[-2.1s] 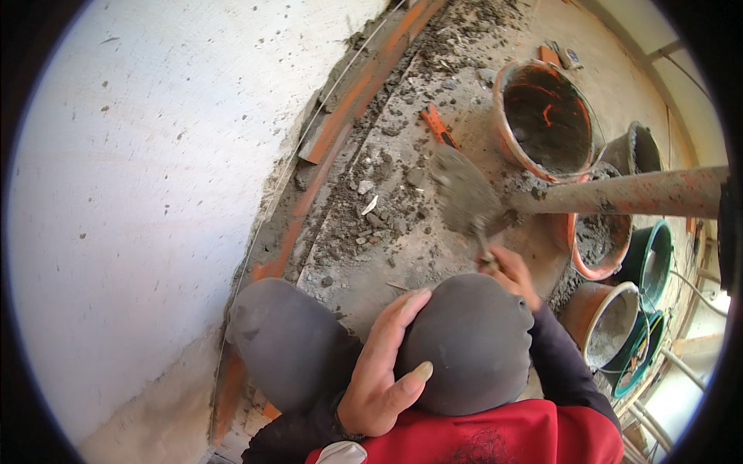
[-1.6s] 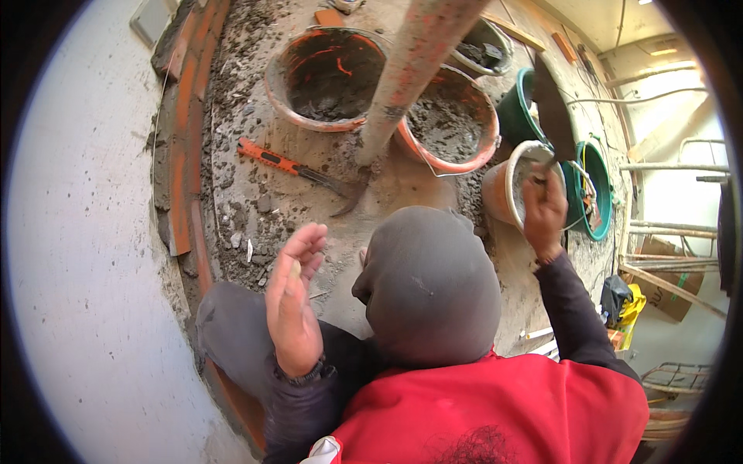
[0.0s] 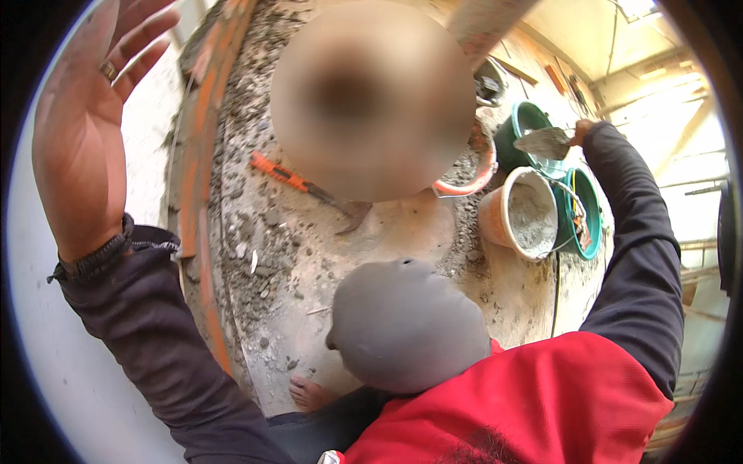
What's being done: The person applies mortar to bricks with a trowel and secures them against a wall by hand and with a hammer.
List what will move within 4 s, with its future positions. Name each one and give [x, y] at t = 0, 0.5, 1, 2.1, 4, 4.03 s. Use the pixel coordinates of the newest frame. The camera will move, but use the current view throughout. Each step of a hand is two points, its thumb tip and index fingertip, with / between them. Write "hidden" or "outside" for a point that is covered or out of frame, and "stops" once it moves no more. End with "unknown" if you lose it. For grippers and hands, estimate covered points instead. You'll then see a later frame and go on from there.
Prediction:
steel trowel with wooden handle: [550, 143] [521, 223] [616, 252] [610, 296] [631, 233] [630, 226]
long grooved orange brick: hidden hidden hidden hidden [542, 228] [532, 242]
right hand: [569, 144]/[580, 136] [534, 259]/[534, 276] [619, 270]/[605, 262] [608, 307]/[604, 299] [617, 246]/[619, 237] [611, 240]/[614, 231]

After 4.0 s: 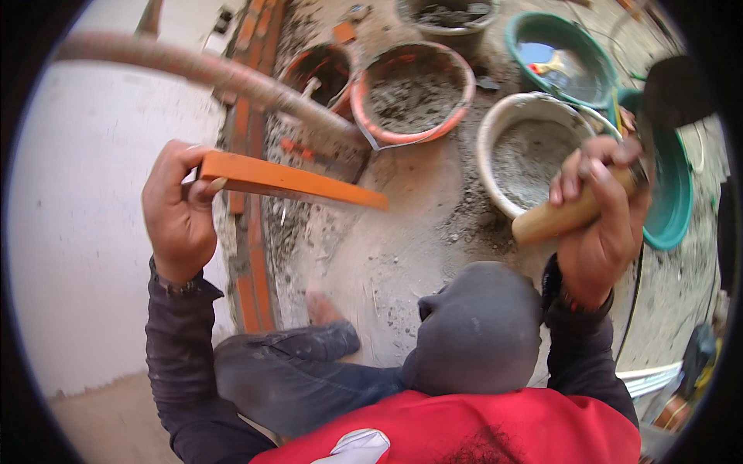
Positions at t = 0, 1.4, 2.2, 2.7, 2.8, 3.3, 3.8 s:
steel trowel with wooden handle: [652, 139] [300, 142] [323, 161] [375, 176] [393, 183] [438, 218] [385, 228]
long grooved orange brick: [295, 182] [288, 146] [191, 186] [276, 236] [297, 231] [314, 207] [324, 187]
orange bucket with a little wet mortar: [317, 79] [317, 79] [223, 159] [352, 247] [373, 246] [385, 237] [395, 226]
left hand: [214, 163]/[213, 155] [277, 136]/[295, 130] [169, 176]/[198, 157] [255, 239]/[297, 217] [278, 229]/[321, 210] [311, 224]/[348, 197] [338, 217]/[357, 175]
right hand: [597, 175]/[612, 155] [314, 199]/[318, 190] [354, 215]/[367, 211] [423, 211]/[420, 182] [440, 224]/[438, 195] [451, 253]/[457, 251] [408, 275]/[410, 263]

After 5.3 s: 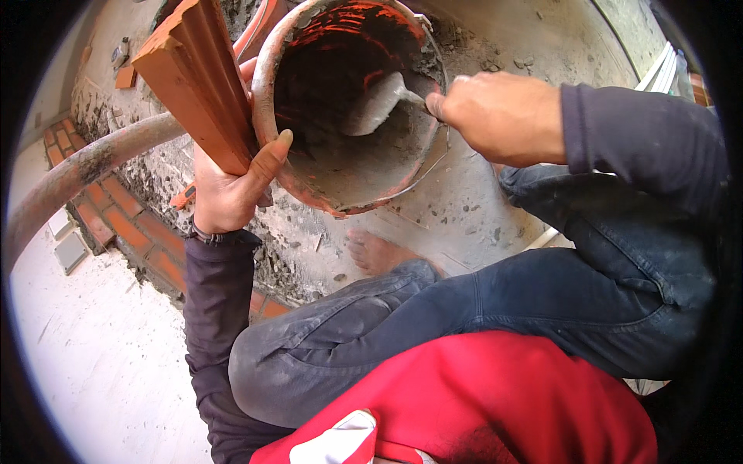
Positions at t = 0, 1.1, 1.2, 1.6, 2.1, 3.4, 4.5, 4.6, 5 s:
steel trowel with wooden handle: [389, 95] [357, 46] [397, 80] [399, 63] outside [410, 157] [390, 135] [374, 142] [412, 98]
long grooved orange brick: [207, 90] [233, 83] [230, 93] [237, 87] [239, 73] [204, 121] [196, 153] [194, 153] [188, 145]
orange bucket with a little wet mortar: [351, 107] [350, 95] [347, 92] [353, 97] [346, 89] [353, 102] [324, 104] [323, 106] [318, 100]
left hand: [283, 133]/[250, 67] [306, 128]/[263, 73] [310, 132]/[269, 79] [308, 119]/[269, 72] [307, 99]/[257, 69] [299, 108]/[236, 93] [279, 129]/[224, 114] [276, 130]/[222, 115] [266, 129]/[218, 113]
right hand: [452, 118]/[449, 107] [436, 83]/[434, 76] [456, 102]/[449, 95] [459, 95]/[453, 87] [503, 42]/[506, 30] [424, 151]/[446, 178] [436, 148]/[445, 146] [408, 156]/[422, 160] [468, 103]/[487, 113]

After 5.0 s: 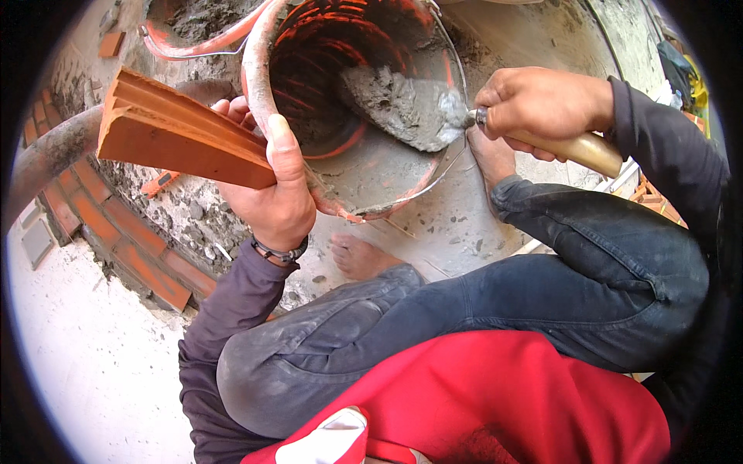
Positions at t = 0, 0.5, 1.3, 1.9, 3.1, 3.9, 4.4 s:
steel trowel with wooden handle: [435, 114] [421, 102] [396, 110] [183, 159] [150, 229] [73, 182] [174, 192]
long grooved orange brick: [183, 135] [186, 142] [204, 264] [160, 238] [184, 234] [178, 318] [187, 374]
orange bucket with a little wet mortar: [354, 104] [329, 104] [283, 169] stops
left hand: [282, 126]/[221, 98] [255, 134]/[219, 111] [182, 308]/[181, 231] [149, 280]/[138, 209] [153, 260]/[135, 209] [115, 311]/[97, 290] [119, 364]/[106, 335]
right hand: [492, 129]/[507, 141] [525, 129]/[523, 129] [520, 129]/[525, 126] [415, 303]/[368, 254] [348, 322]/[286, 298] [254, 232]/[189, 245] [243, 193]/[186, 215]

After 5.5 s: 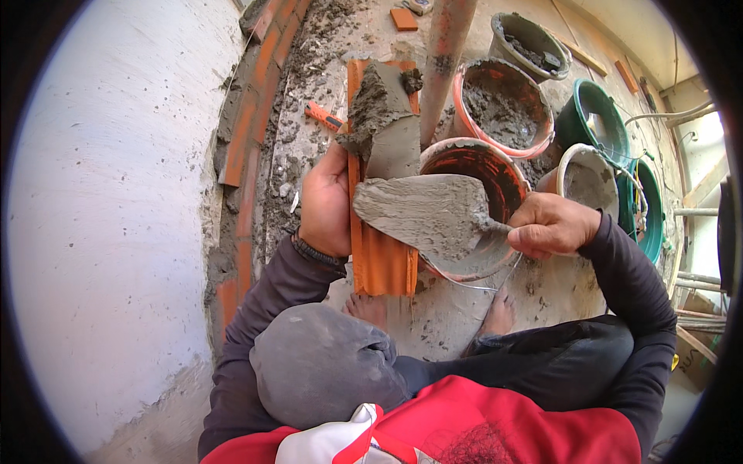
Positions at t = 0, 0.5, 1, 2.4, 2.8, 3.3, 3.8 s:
steel trowel with wooden handle: [447, 217] [515, 186] [487, 211] [462, 293] [490, 268] [489, 205] [494, 211]
long grooved orange brick: [384, 180] [372, 193] [391, 216] [388, 242] [362, 218] [415, 187] [387, 188]
orange bucket with a little wet mortar: [470, 209] [470, 209] [470, 209] [457, 288] [456, 285] [460, 291] [460, 291]
left hand: [333, 139]/[376, 124] [336, 156]/[377, 143] [358, 185]/[391, 176] [367, 210]/[407, 207] [336, 181]/[376, 171] [371, 119]/[429, 116] [333, 126]/[384, 112]
right hand: [512, 241]/[539, 253] [552, 210]/[564, 211] [514, 228]/[520, 227] [497, 313]/[505, 308] [541, 293]/[536, 281] [515, 230]/[512, 213] [517, 224]/[518, 207]

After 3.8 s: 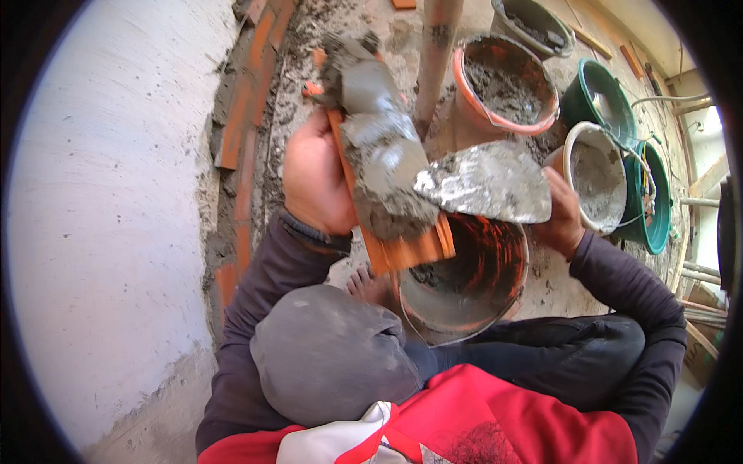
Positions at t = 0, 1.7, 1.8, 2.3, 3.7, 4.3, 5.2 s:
steel trowel with wooden handle: [499, 186] [483, 288] [482, 289] [499, 254] [502, 158] [491, 103] [494, 218]
long grooved orange brick: [383, 160] [412, 220] [412, 220] [400, 168] [369, 137] [394, 150] [282, 203]
orange bucket with a little wet mortar: [460, 275] [465, 272] [464, 272] [461, 246] stops
left hand: [323, 98]/[377, 81] [392, 168]/[432, 170] [392, 169]/[432, 171] [376, 129]/[411, 121] [313, 98]/[345, 73] [352, 99]/[400, 91] [237, 178]/[259, 141]
right hand: [524, 200]/[525, 181] [519, 306]/[518, 306] [519, 307]/[516, 308] [563, 283]/[548, 277] [514, 198]/[511, 180] [516, 164]/[511, 143] [548, 220]/[548, 211]

